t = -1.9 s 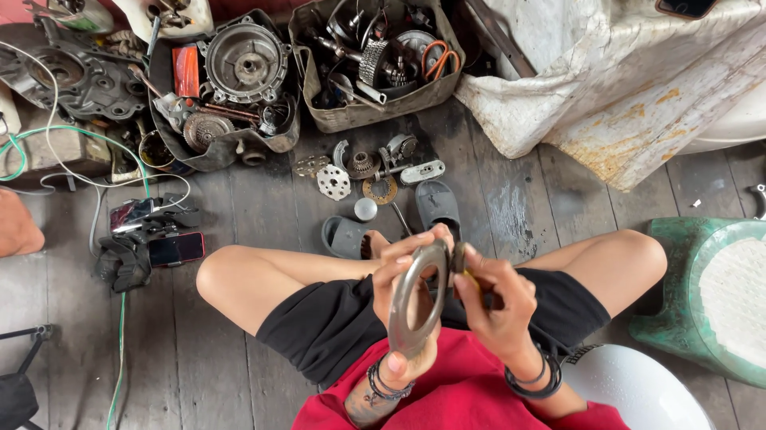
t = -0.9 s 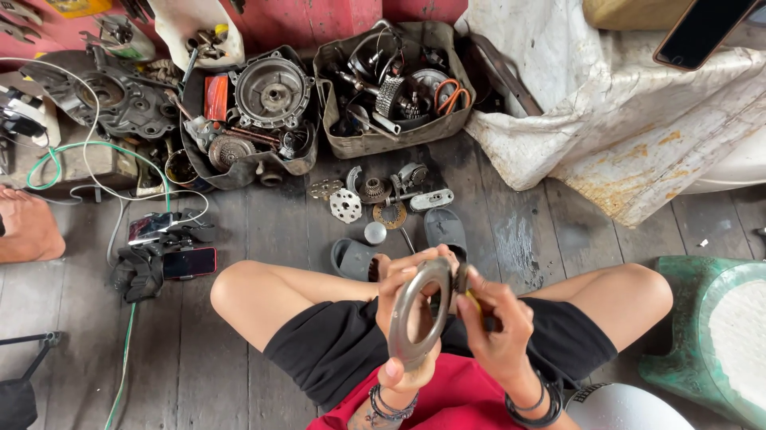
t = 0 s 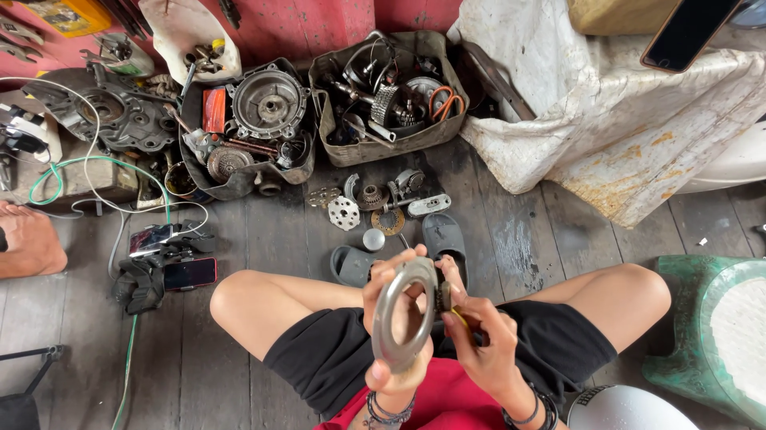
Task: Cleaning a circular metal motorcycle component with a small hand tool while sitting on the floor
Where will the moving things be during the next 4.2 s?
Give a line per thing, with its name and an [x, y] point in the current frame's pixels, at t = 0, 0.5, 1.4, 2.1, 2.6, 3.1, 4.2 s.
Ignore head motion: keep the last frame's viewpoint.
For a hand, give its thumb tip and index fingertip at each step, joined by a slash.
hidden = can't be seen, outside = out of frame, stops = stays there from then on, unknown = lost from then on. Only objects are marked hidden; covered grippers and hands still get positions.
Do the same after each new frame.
circular metal ring plate: [405, 313] [424, 322] [422, 327] [411, 327] [413, 324] [410, 322] [309, 327]
yellow-handled wire brush: [456, 315] [469, 299] [463, 300] [460, 310] [465, 305] [464, 305] [559, 282]
left hand: [381, 361]/[399, 278] [395, 375]/[416, 284] [395, 390]/[420, 293] [381, 387]/[403, 292] [384, 376]/[408, 289] [381, 374]/[404, 289] [273, 370]/[293, 303]
right hand: [449, 311]/[456, 303] [458, 299]/[466, 288] [455, 299]/[461, 281] [449, 306]/[456, 288] [454, 301]/[463, 290] [451, 301]/[458, 283] [556, 275]/[558, 259]

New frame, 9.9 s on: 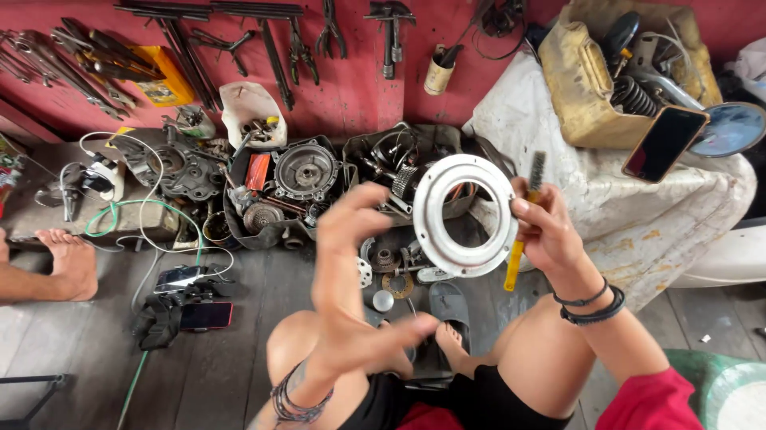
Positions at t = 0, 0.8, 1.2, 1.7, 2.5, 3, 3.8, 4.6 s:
circular metal ring plate: [466, 215] [383, 246] [361, 251] [347, 267] [353, 270] [357, 271] [360, 255] [414, 302]
yellow-handled wire brush: [523, 225] [491, 226] [467, 245] [455, 250] [459, 259] [480, 233] [460, 212] [478, 348]
left hand: [446, 336]/[406, 228] [373, 295]/[357, 189] [371, 320]/[325, 211] [360, 333]/[308, 223] [373, 338]/[308, 234] [361, 342]/[316, 223] [318, 299]/[351, 221] [372, 306]/[417, 260]
right hand: [515, 211]/[541, 215] [476, 218]/[479, 209] [431, 262]/[447, 253] [413, 272]/[425, 266] [419, 276]/[435, 270] [433, 242]/[446, 237] [409, 263]/[430, 231] [470, 323]/[473, 302]

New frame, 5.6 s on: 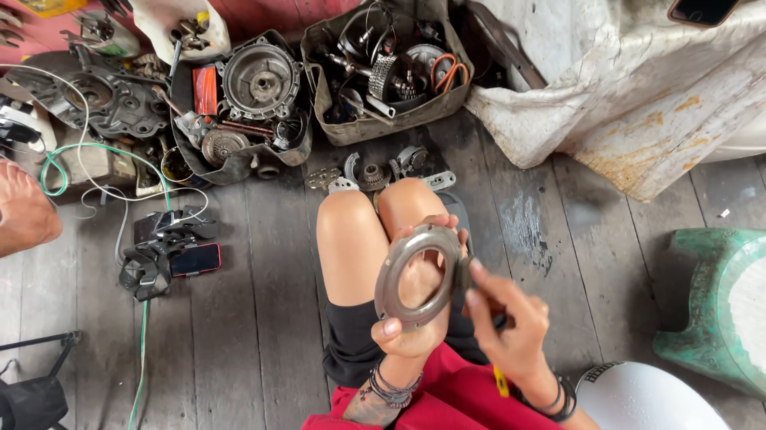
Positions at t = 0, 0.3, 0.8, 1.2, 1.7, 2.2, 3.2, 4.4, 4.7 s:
circular metal ring plate: [419, 277] [392, 277] [389, 291] [380, 287] [394, 266] [397, 286] [415, 302] [403, 281] [399, 282]
yellow-handled wire brush: [483, 325] [466, 331] [462, 307] [469, 303] [488, 304] [484, 301] [488, 281] [471, 291] [467, 311]
left hand: [399, 320]/[417, 235] [366, 317]/[378, 229] [361, 332]/[372, 243] [345, 322]/[364, 232] [354, 296]/[377, 206] [368, 333]/[384, 245] [393, 368]/[405, 273] [391, 331]/[387, 251] [389, 333]/[386, 253]
right hand: [473, 293]/[472, 269] [454, 297]/[453, 273] [447, 279]/[445, 256] [453, 290]/[447, 270] [473, 290]/[466, 279] [467, 288]/[462, 275] [475, 271]/[474, 271] [463, 267]/[467, 248] [450, 284]/[458, 278]

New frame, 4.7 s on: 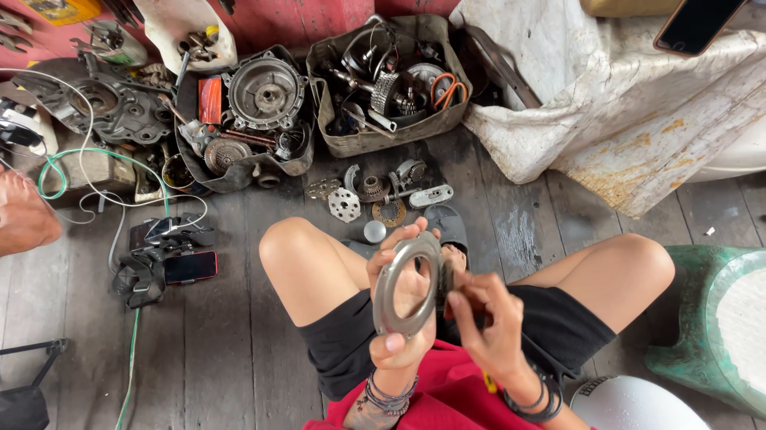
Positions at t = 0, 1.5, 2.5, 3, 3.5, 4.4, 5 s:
circular metal ring plate: [408, 287] [411, 294] [415, 297] [409, 292] [408, 296] [431, 307] [417, 282]
yellow-handled wire brush: [469, 320] [473, 326] [479, 313] [472, 317] [469, 319] [491, 314] [493, 287]
left hand: [399, 335]/[397, 258] [403, 349]/[396, 265] [399, 350]/[394, 270] [401, 347]/[395, 269] [402, 346]/[395, 263] [422, 356]/[422, 257] [393, 320]/[397, 233]
right hand: [453, 293]/[461, 287] [457, 302]/[462, 293] [466, 297]/[470, 282] [459, 303]/[462, 289] [458, 299]/[461, 285] [474, 279]/[478, 262] [478, 263]/[486, 244]

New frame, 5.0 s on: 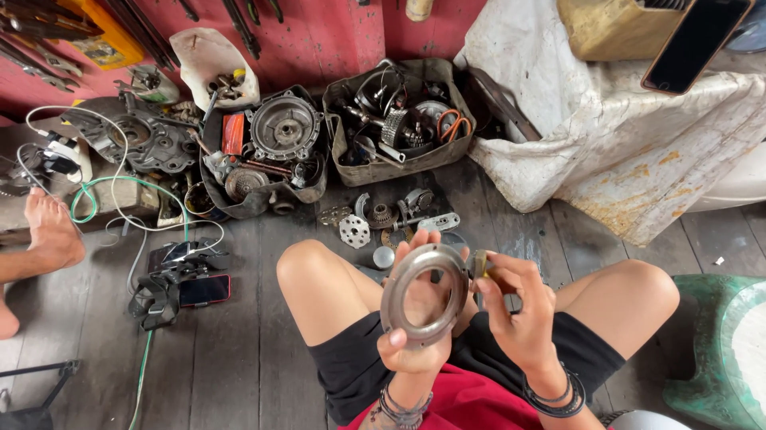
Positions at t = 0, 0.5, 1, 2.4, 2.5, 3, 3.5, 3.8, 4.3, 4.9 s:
circular metal ring plate: [425, 295] [447, 301] [318, 288] [327, 245] [346, 240] [428, 291] [480, 312] [467, 303] [430, 292] [416, 298]
yellow-handled wire brush: [492, 290] [485, 287] [464, 229] [419, 263] [427, 254] [427, 254] [427, 254] [427, 254] hidden hidden
thin metal screwdriver: [417, 263] [417, 263] [417, 263] hidden hidden [506, 253] [559, 231] [606, 136] hidden hidden
left hand: [403, 331]/[406, 250] [456, 346]/[444, 257] [302, 324]/[284, 256] [334, 287]/[327, 235] [337, 280]/[332, 226] [394, 291]/[456, 252] [455, 310]/[506, 267] [438, 296]/[487, 256] [401, 291]/[447, 240] [385, 298]/[430, 242]
right hand: [482, 281]/[489, 263] [469, 286]/[477, 292] [472, 220]/[478, 212] [410, 260]/[414, 259] [416, 244]/[418, 245] [513, 232]/[498, 252] [564, 215]/[537, 223] [606, 142]/[601, 126] [608, 130]/[609, 114] [628, 120]/[625, 104]

